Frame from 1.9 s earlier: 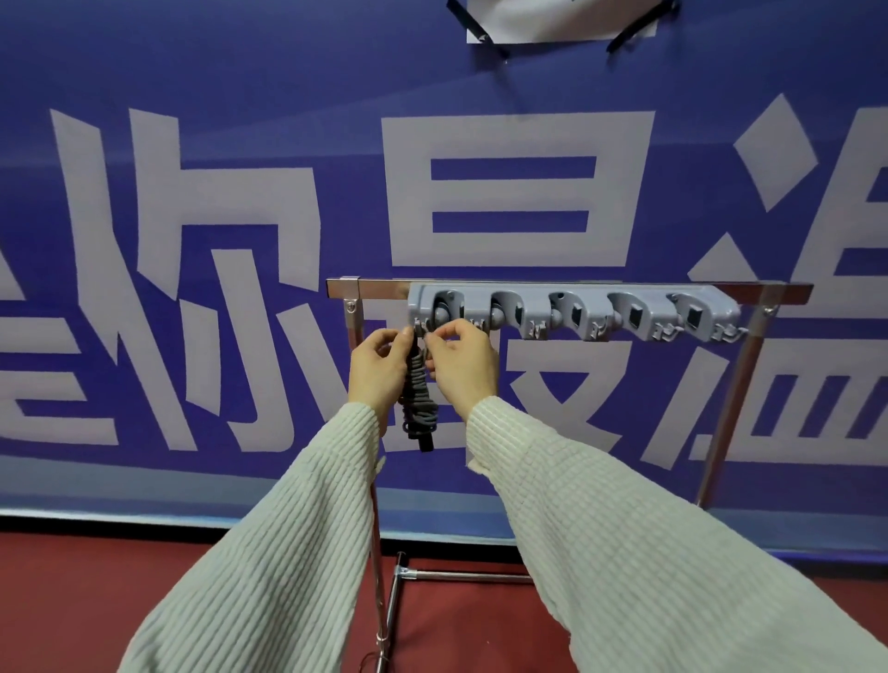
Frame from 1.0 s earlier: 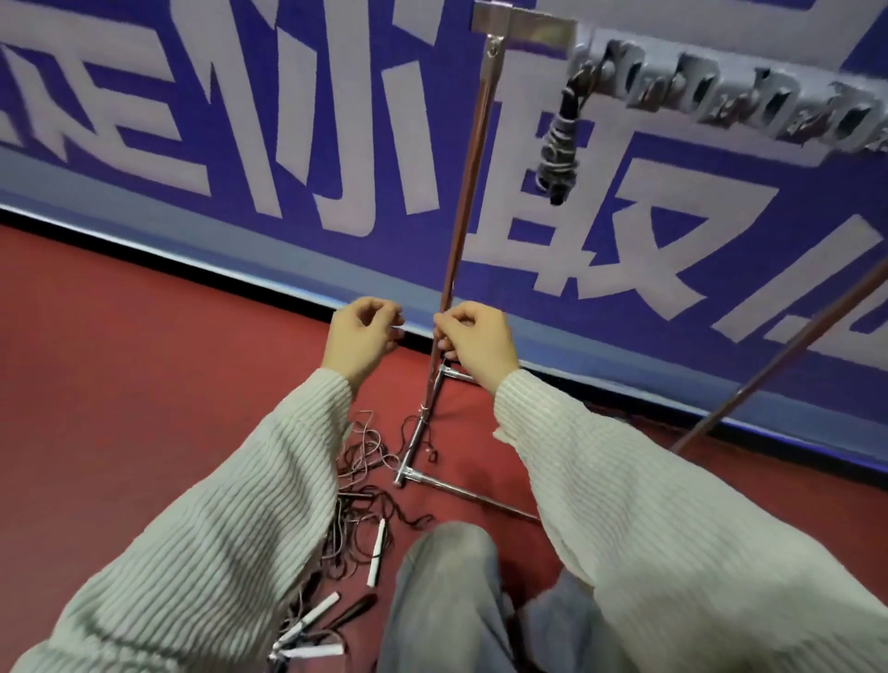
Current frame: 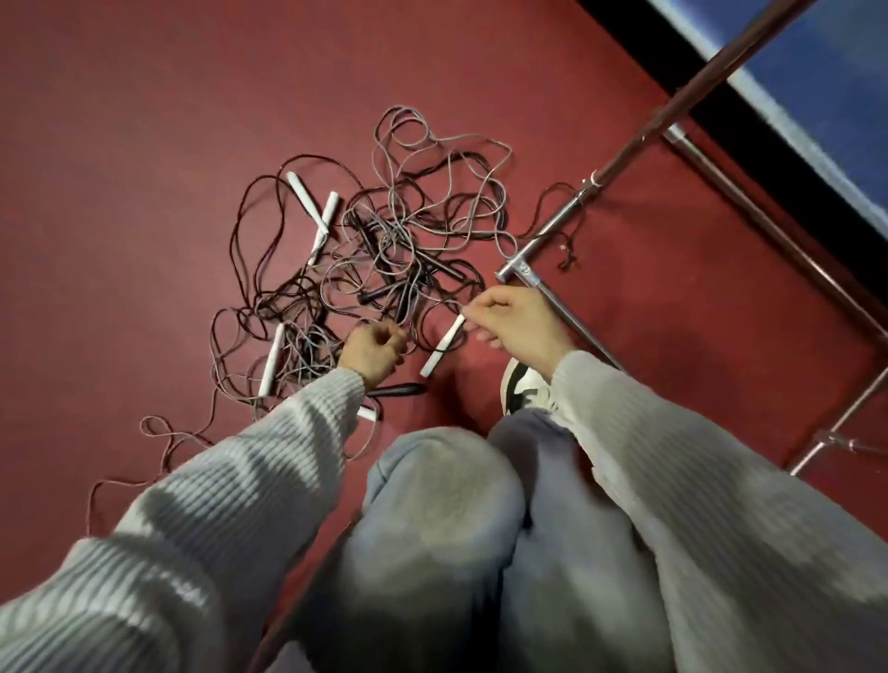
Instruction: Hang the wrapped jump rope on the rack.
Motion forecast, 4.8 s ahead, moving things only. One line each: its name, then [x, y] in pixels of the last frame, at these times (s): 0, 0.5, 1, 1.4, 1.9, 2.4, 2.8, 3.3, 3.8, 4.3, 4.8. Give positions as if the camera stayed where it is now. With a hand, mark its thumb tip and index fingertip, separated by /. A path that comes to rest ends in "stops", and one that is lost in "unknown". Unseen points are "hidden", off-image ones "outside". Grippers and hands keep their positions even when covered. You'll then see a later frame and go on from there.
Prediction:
gray jump rope with white handles: [443, 346] [443, 346] [477, 350] [539, 372] [672, 381] [594, 320] [766, 526] [623, 451] [714, 483] hidden hidden
left hand: [401, 339]/[405, 352] [421, 359]/[425, 370] [483, 373]/[468, 330] [525, 366]/[535, 371] [381, 230]/[382, 239] [612, 436]/[621, 446] [426, 204]/[485, 221] [623, 588]/[652, 606] [447, 181]/[474, 163] [423, 416]/[418, 336] unknown
right hand: [467, 313]/[467, 321] [483, 329]/[483, 335] [524, 325]/[522, 334] [505, 304]/[503, 310] [713, 371]/[680, 363] [544, 249]/[522, 268] [723, 543]/[726, 568] [533, 310]/[491, 319] [685, 300]/[602, 430] unknown

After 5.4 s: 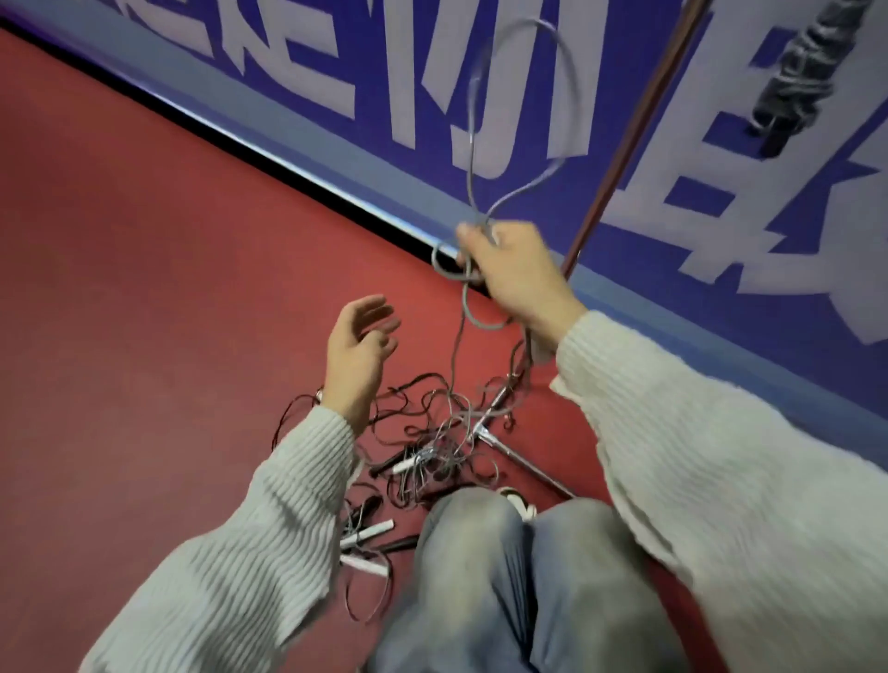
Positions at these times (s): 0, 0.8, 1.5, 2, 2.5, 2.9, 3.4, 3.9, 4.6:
gray jump rope with white handles: [493, 264] [532, 314] [593, 218] outside [640, 68] [584, 247] [515, 248] [540, 99] [452, 304]
left hand: [381, 343]/[389, 305] [400, 211]/[404, 241] [229, 119]/[258, 140] [112, 51]/[150, 61] [376, 296]/[391, 304] [439, 257]/[455, 279] [417, 121]/[399, 45] [442, 355]/[438, 338] [429, 183]/[458, 206]
right hand: [478, 201]/[474, 245] [497, 260]/[527, 299] [570, 122]/[565, 155] outside outside [523, 191]/[530, 182] [483, 173]/[483, 219] outside [409, 327]/[420, 310]

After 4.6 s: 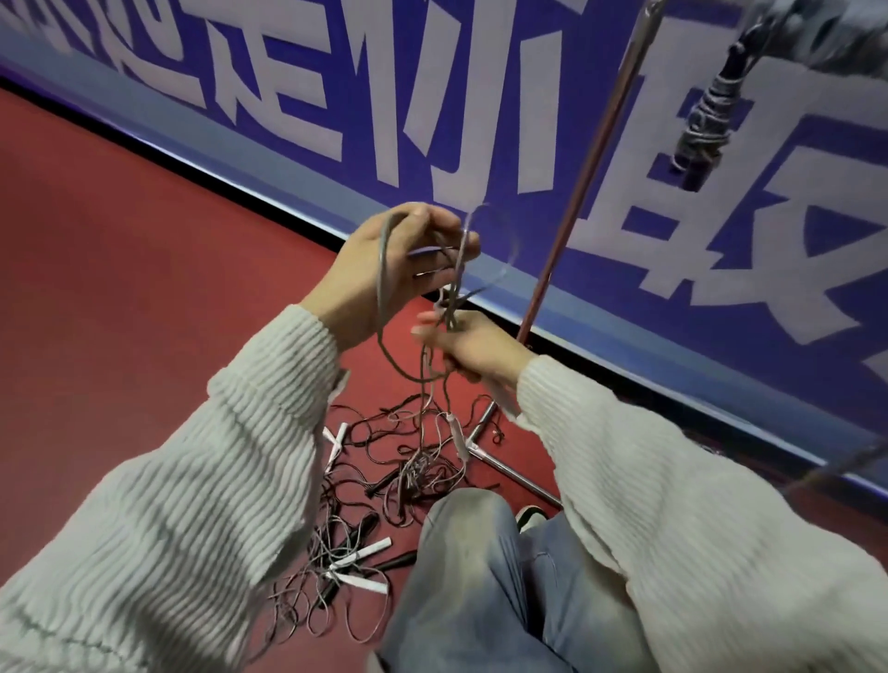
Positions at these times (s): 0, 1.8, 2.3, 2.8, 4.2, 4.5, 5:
gray jump rope with white handles: [447, 312] [560, 211] [543, 284] [381, 339] [323, 292] [432, 260] [415, 335]
left hand: [428, 215]/[450, 233] [295, 207]/[301, 234] [171, 98]/[206, 135] [246, 119]/[261, 139] [388, 66]/[408, 116] [384, 373]/[388, 308] [417, 203]/[402, 221]
right hand: [411, 334]/[418, 322] [532, 170]/[525, 212] [508, 278]/[515, 297] [519, 359]/[561, 366] [345, 354]/[332, 339] [420, 152]/[407, 202] [353, 369]/[340, 363]

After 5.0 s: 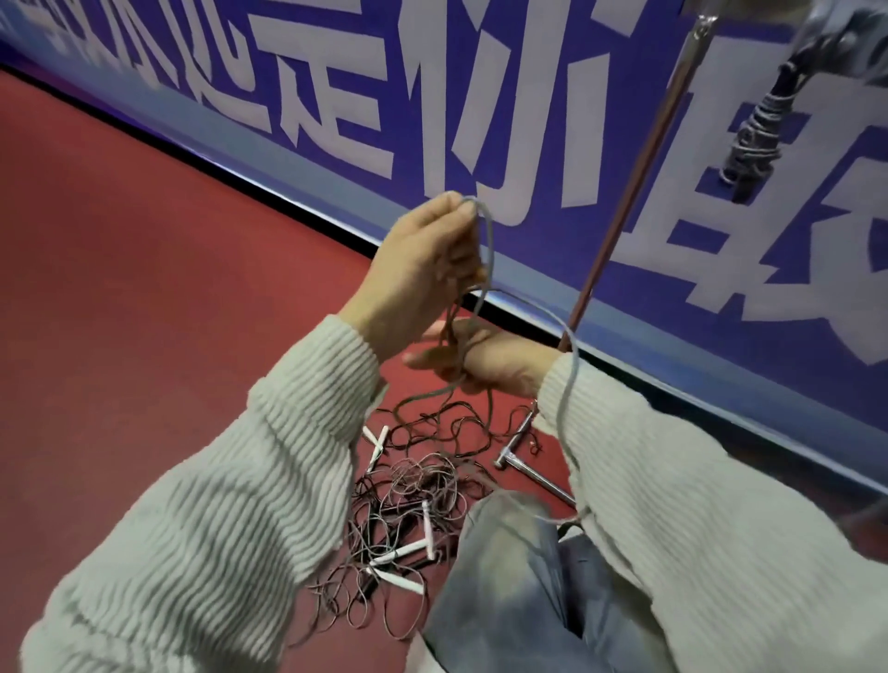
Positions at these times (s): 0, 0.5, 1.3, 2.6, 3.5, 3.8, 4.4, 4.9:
gray jump rope with white handles: [472, 333] [563, 214] [585, 264] [566, 329] [645, 372] [671, 331] [723, 303] [738, 409]
left hand: [480, 216]/[467, 231] [456, 377]/[452, 363] [483, 345]/[491, 360] [597, 143]/[615, 159] [538, 208]/[565, 252] [527, 468]/[535, 434] [635, 449]/[620, 469] [549, 379]/[556, 380]
right hand: [411, 363]/[403, 357] [524, 54]/[536, 118] [589, 174]/[607, 185] [542, 429]/[556, 395] [657, 315]/[648, 337] [724, 226]/[709, 252] [823, 171]/[809, 190] [852, 335]/[849, 383]

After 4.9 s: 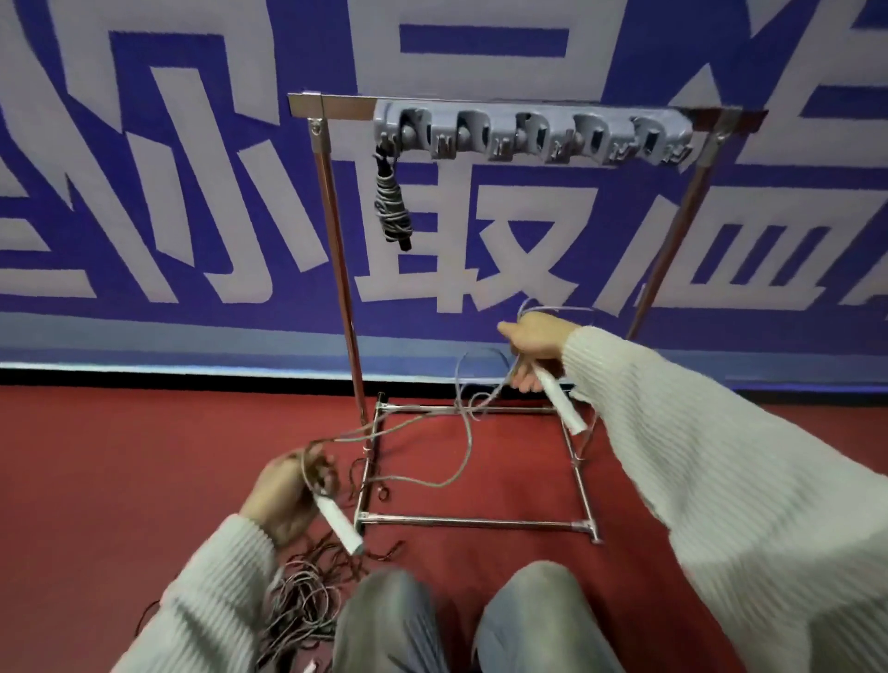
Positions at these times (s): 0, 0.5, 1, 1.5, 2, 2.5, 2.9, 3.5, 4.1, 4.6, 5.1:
gray jump rope with white handles: [465, 409] [474, 489] [513, 534] [564, 496] [532, 463] [510, 458] [481, 452] [499, 430] [499, 476] [457, 400] [570, 548]
left hand: [323, 458]/[327, 458] [232, 309]/[230, 326] [282, 278]/[296, 296] [414, 346]/[420, 327] [537, 380]/[567, 372] [517, 392]/[532, 400] [521, 398]/[524, 444] [519, 453]/[524, 465] [499, 452]/[483, 447] [452, 404]/[463, 443] [572, 603]/[532, 611]
right hand: [502, 325]/[515, 357] [625, 344]/[626, 363] [665, 288]/[658, 315] [609, 337]/[601, 347] [524, 336]/[496, 329] [492, 362]/[489, 407] [522, 417]/[497, 395] [541, 380]/[520, 392] [498, 461]/[525, 477] [522, 464]/[524, 513] [543, 500]/[542, 522]

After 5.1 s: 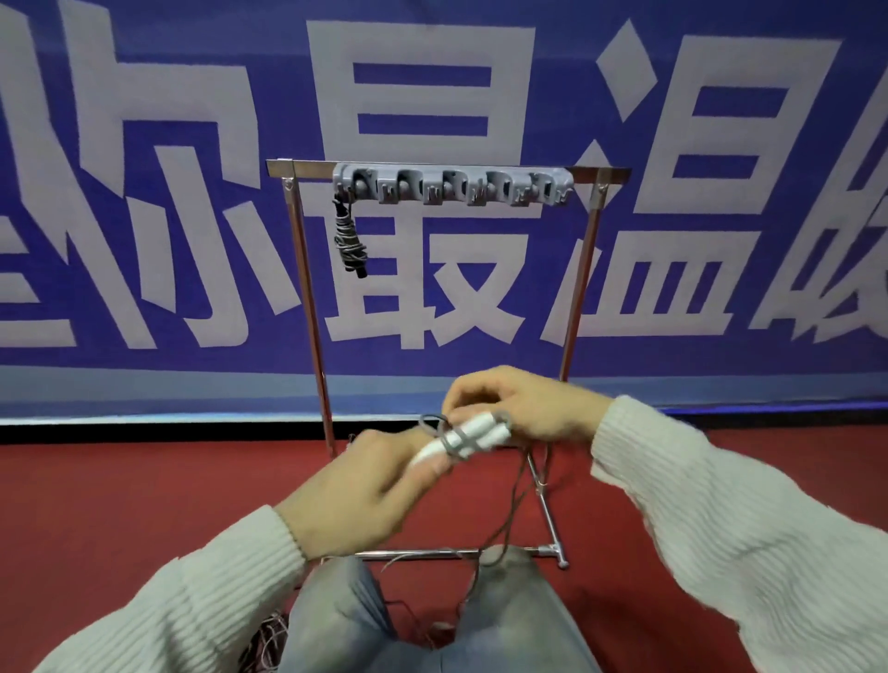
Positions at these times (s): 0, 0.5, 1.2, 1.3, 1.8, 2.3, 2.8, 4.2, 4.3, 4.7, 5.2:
gray jump rope with white handles: [459, 438] [477, 494] [477, 489] [483, 492] [428, 419] [467, 471] [466, 481] [460, 460] [434, 417] [471, 500] [396, 420]
left hand: [450, 457]/[431, 483] [465, 503]/[458, 505] [462, 497]/[441, 504] [462, 504]/[438, 515] [422, 437]/[392, 441] [444, 496]/[419, 503] [446, 494]/[421, 485] [444, 489]/[428, 498] [422, 440]/[413, 458] [453, 508]/[431, 508] [393, 433]/[381, 460]
right hand: [445, 416]/[443, 429] [438, 448]/[464, 463] [461, 470]/[450, 464] [450, 464]/[447, 449] [441, 468]/[452, 482] [440, 444]/[449, 448] [427, 442]/[426, 430] [436, 436]/[448, 444] [428, 428]/[438, 464] [445, 495]/[443, 477] [432, 478]/[432, 501]

